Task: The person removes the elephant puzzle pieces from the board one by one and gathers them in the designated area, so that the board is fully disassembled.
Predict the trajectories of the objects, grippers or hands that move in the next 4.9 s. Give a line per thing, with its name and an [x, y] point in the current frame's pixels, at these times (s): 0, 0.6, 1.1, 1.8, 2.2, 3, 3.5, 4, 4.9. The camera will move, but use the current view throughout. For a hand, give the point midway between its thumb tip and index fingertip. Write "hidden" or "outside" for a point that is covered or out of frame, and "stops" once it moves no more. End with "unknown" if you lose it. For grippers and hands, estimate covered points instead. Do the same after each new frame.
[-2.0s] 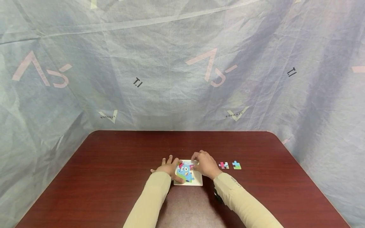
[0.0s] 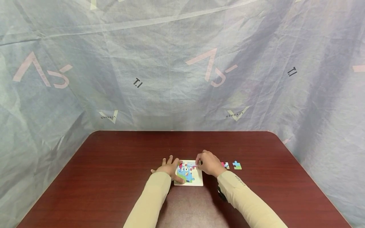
pale blue puzzle piece with pink tabs: [191, 164] [191, 165] [191, 165] [191, 165] [191, 165] [192, 167] [194, 165] [199, 165] [210, 168]
right hand: [198, 166] [195, 167] [195, 167] [196, 168] [196, 169] [196, 170] [198, 167] [204, 167] [214, 171]

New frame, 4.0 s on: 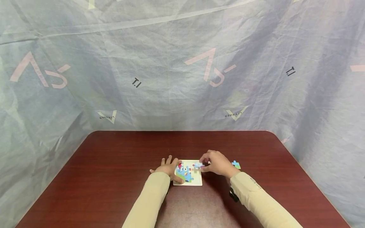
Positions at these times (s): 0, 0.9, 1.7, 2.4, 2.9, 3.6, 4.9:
pale blue puzzle piece with pink tabs: [198, 165] [209, 168] [214, 175] [214, 176] [213, 177] [213, 177] hidden
right hand: [203, 167] [213, 170] [218, 177] [218, 178] [215, 173] [203, 170] [191, 173]

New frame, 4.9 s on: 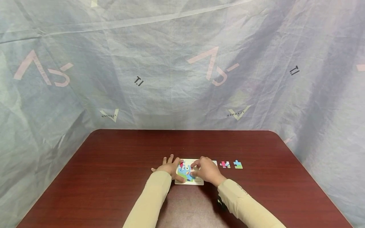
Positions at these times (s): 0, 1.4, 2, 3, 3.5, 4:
right hand: [193, 172] [193, 172] [194, 172] [196, 169] [196, 170] [197, 166]

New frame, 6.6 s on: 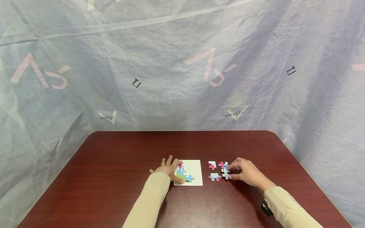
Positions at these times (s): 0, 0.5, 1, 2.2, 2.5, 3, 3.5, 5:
right hand: [229, 175] [230, 178] [231, 179] [232, 178] [231, 176] [222, 170] [210, 171] [192, 179]

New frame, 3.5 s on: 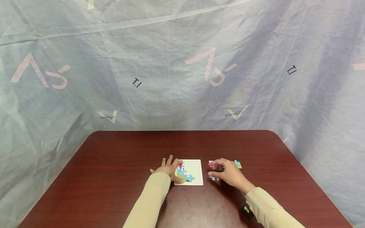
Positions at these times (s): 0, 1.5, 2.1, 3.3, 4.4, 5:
right hand: [211, 170] [192, 178] stops

